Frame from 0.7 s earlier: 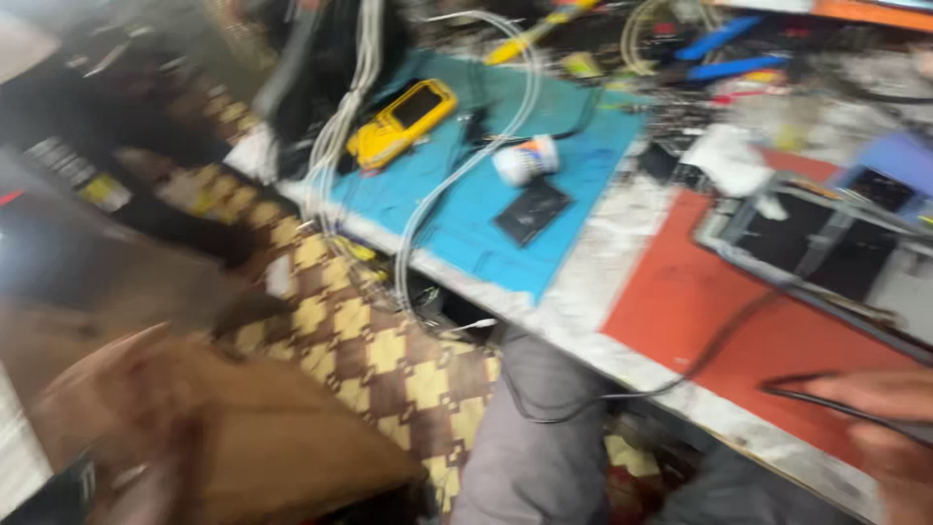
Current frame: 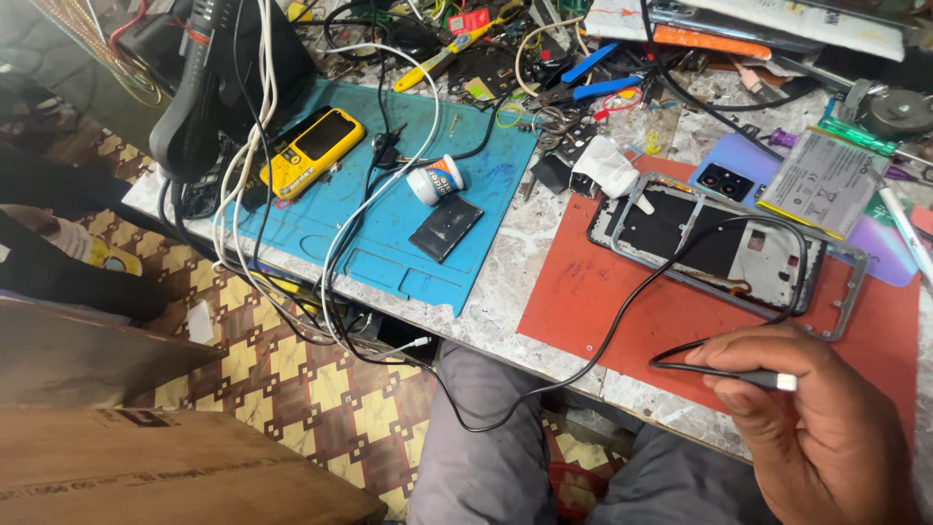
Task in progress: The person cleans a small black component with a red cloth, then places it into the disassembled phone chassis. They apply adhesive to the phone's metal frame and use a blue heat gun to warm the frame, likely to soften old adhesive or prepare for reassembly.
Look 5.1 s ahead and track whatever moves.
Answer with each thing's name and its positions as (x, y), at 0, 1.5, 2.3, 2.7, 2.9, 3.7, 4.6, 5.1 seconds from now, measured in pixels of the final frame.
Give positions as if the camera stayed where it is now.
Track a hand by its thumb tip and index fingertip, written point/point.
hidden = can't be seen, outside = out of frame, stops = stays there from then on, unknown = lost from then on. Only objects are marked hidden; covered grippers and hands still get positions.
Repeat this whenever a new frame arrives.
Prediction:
blue rotary glue remover tool: hidden (591, 457) (596, 288) (576, 300) (579, 312) (761, 392) (852, 356) (878, 365)
black power cable: (627, 306) (668, 295) (746, 267) (750, 270) (759, 275) (630, 399) (691, 415) (703, 414)
gray metal phone frame: (733, 260) (733, 260) (733, 260) (733, 260) (733, 260) (733, 260) (787, 276) (727, 277)
left hand: (562, 321)/(538, 300) (577, 373)/(645, 376) (482, 194)/(544, 190) (444, 233)/(511, 203) (445, 253)/(504, 212) (683, 220)/(731, 198) (697, 290)/(758, 204) (669, 189)/(687, 168)
right hand: (726, 387)/(721, 360) (833, 262)/(761, 196) (709, 407)/(744, 393) (717, 400)/(746, 384) (723, 403)/(747, 387) (833, 367)/(715, 335) (902, 325)/(828, 287) outside/(845, 283)

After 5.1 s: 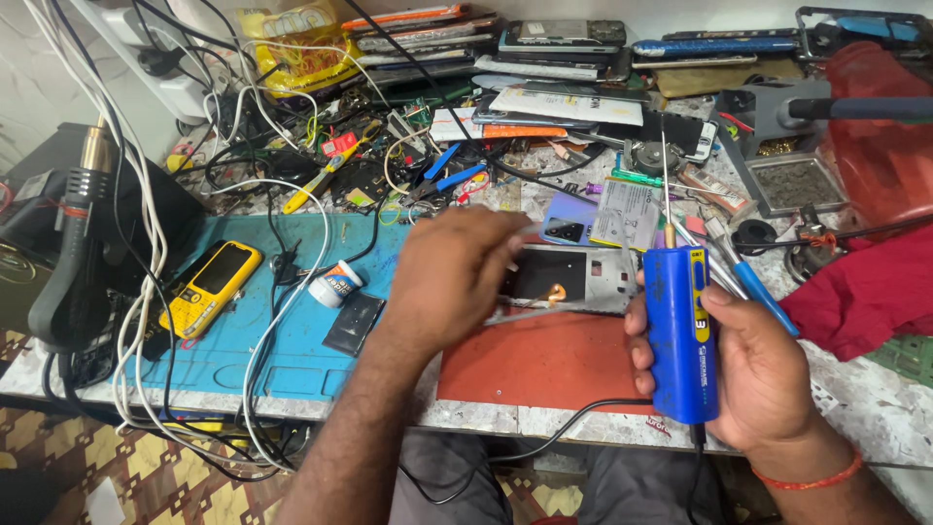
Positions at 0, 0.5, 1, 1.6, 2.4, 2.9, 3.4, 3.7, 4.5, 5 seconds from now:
blue rotary glue remover tool: (679, 330) (671, 315) (687, 278) (661, 243) (671, 247) (661, 259) (653, 267) (647, 271) stops
black power cable: (589, 407) (598, 408) (606, 393) (604, 377) (683, 367) (677, 368) (673, 370) stops
gray metal phone frame: (547, 299) (489, 227) (478, 299) (557, 143) (461, 124) (413, 121) (423, 126) stops
left hand: (509, 244)/(518, 226) (422, 204)/(524, 212) (535, 219)/(537, 199) (541, 154)/(556, 115) (408, 128)/(514, 115) (363, 137)/(471, 101) (372, 145)/(475, 109) stops
right hand: (715, 291)/(645, 279) (670, 280)/(631, 275) (666, 280)/(649, 235) (623, 238)/(636, 207) (660, 269)/(644, 224) (636, 278)/(634, 242) (623, 285)/(626, 250) (620, 288)/(622, 253) (614, 292)/(622, 260) (612, 293)/(622, 260)

